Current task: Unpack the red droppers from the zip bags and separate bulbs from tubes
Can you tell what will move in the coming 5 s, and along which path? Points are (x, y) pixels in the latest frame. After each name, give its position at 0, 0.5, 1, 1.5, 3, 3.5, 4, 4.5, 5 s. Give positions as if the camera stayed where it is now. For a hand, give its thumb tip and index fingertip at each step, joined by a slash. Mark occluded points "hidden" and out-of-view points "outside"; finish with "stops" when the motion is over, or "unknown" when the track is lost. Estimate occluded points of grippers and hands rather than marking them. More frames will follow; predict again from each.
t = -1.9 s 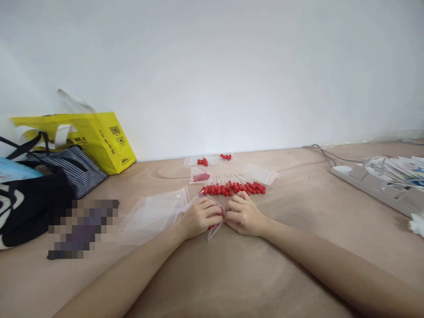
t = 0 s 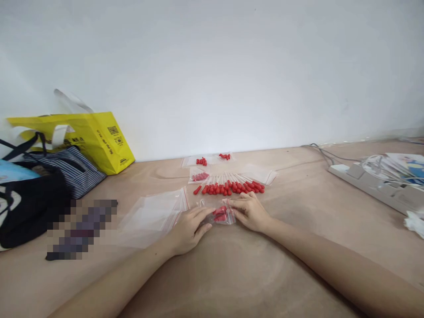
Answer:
bunch of red droppers: (219, 216) (218, 219) (221, 220) (226, 217) (250, 207) (254, 214) (254, 214) (254, 214) (259, 215)
right hand: (229, 210)/(223, 204) (227, 229)/(223, 213) (224, 230)/(224, 219) (230, 224)/(224, 217) (250, 215)/(245, 210) (255, 175)/(254, 171) (249, 171)/(248, 170) (245, 184)/(247, 187) (260, 225)/(260, 218)

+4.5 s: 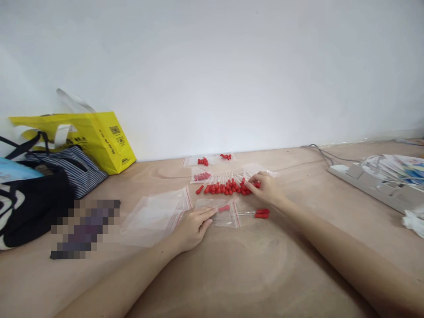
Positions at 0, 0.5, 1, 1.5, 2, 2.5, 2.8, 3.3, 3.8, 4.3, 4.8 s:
clear zip bag: (217, 213) (217, 213) (217, 212) (217, 212) (220, 213) (218, 210) (213, 201) (171, 202) hidden hidden hidden
clear zip bag: (207, 176) (207, 176) (207, 176) (207, 176) (207, 176) (207, 176) (207, 176) (207, 176) (201, 173) (196, 170) (220, 204)
bunch of red droppers: (257, 214) (261, 214) (260, 181) (236, 184) hidden hidden hidden hidden hidden hidden hidden
red-bulb dropper: (220, 209) (220, 209) (220, 209) (220, 209) (225, 211) (251, 188) (237, 176) hidden hidden hidden hidden
stack of empty zip bags: (156, 216) (156, 216) (156, 216) (156, 216) (156, 216) (156, 216) (156, 216) (155, 226) (165, 216) stops
bunch of red droppers: (203, 177) (203, 177) (203, 177) (203, 177) (203, 177) (203, 177) (203, 177) (203, 177) (198, 174) (194, 172) (219, 207)
left hand: (210, 220)/(220, 211) (210, 220)/(220, 211) (210, 219)/(219, 210) (210, 220)/(220, 210) (212, 222)/(221, 213) (212, 220)/(218, 217) (201, 205)/(207, 206) (160, 202)/(165, 199) unknown
right hand: (246, 183)/(249, 186) (262, 223)/(262, 217) (257, 184)/(250, 178) (235, 182)/(238, 181) (231, 216)/(231, 211) (257, 185)/(259, 184) (239, 176)/(241, 177) (228, 184)/(230, 186) (226, 207)/(226, 208) (225, 208)/(225, 208) (222, 199)/(220, 197)

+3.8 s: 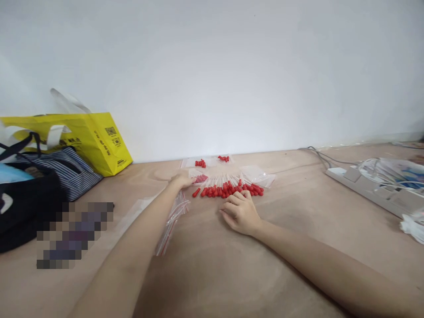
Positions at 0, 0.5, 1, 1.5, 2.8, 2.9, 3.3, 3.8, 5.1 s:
clear zip bag: (198, 175) (193, 172) (216, 209) (220, 213) (208, 224) (209, 225) (204, 232) stops
stack of empty zip bags: (158, 223) (158, 223) (158, 223) (154, 205) (167, 197) stops
bunch of red droppers: (195, 176) (190, 174) (215, 211) (221, 216) (213, 226) (213, 226) (212, 230) stops
right hand: (223, 211)/(223, 212) (222, 211)/(222, 212) (219, 203)/(217, 201) (227, 206)/(224, 202) (232, 216)/(231, 214) (234, 220)/(233, 221) (232, 227)/(227, 228) (231, 224)/(229, 225) (230, 224)/(230, 227)

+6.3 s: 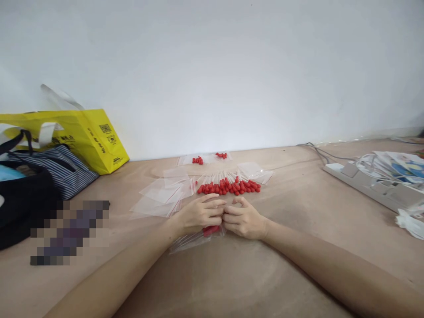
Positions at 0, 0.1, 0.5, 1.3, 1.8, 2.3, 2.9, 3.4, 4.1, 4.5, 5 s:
clear zip bag: (200, 232) (200, 232) (205, 228) (204, 225) (201, 227) (199, 226) (202, 224) (204, 225) (209, 220) stops
bunch of red droppers: (209, 231) (209, 230) (211, 227) (210, 225) (207, 226) (205, 226) (214, 223) (216, 223) (226, 212) (229, 210) (242, 208)
left hand: (220, 219)/(217, 222) (218, 216)/(217, 220) (200, 239)/(210, 214) (200, 241)/(215, 223) (196, 229)/(203, 206) (169, 207)/(172, 205) (201, 239)/(211, 217) (203, 239)/(210, 215) (201, 235)/(208, 214) (198, 231)/(206, 211) unknown

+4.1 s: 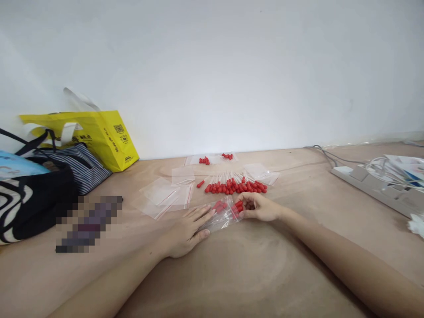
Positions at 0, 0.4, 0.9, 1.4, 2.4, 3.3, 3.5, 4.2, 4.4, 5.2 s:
bunch of red droppers: (233, 210) (236, 209) (249, 206) (256, 202) (204, 184) (208, 185) (208, 185) hidden hidden hidden
red-bulb dropper: (218, 208) (218, 208) (218, 208) (218, 208) (218, 208) (218, 208) (218, 208) (224, 217) (227, 217) (251, 168)
right hand: (239, 217)/(236, 208) (241, 217)/(236, 203) (251, 215)/(246, 207) (252, 208)/(247, 201) (203, 185)/(201, 186) (240, 207)/(238, 208) (231, 212)/(228, 206) (228, 223)/(225, 210) (231, 220)/(232, 213) (252, 169)/(251, 166)

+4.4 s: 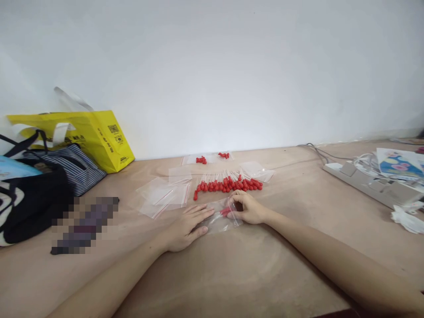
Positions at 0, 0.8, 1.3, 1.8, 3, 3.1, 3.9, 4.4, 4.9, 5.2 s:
clear zip bag: (217, 218) (216, 216) (216, 218) (215, 218) (255, 172) stops
red-bulb dropper: (223, 213) (245, 166) (206, 180) hidden hidden hidden hidden hidden hidden hidden
red dropper bulb: hidden hidden hidden hidden (196, 188) (196, 188) (195, 187) (201, 202) (215, 204) (215, 207)
clear dropper tube: hidden hidden hidden hidden (201, 180) (201, 180) (201, 179) (212, 197) (222, 205) (222, 207)
left hand: (207, 229)/(216, 212) (206, 229)/(216, 215) (203, 220)/(197, 209) (204, 220)/(198, 208) (203, 232)/(210, 216) (203, 232)/(210, 217) (197, 188)/(198, 186) (197, 204)/(201, 200) (215, 208)/(217, 204) (214, 208)/(213, 210)
right hand: (228, 217)/(229, 211) (248, 167)/(247, 164) (210, 182)/(204, 180) (218, 192)/(227, 194) (236, 226)/(226, 207) (235, 231)/(224, 210) (234, 227)/(224, 209) (225, 204)/(220, 194) (221, 206)/(219, 205) (222, 207)/(221, 208)

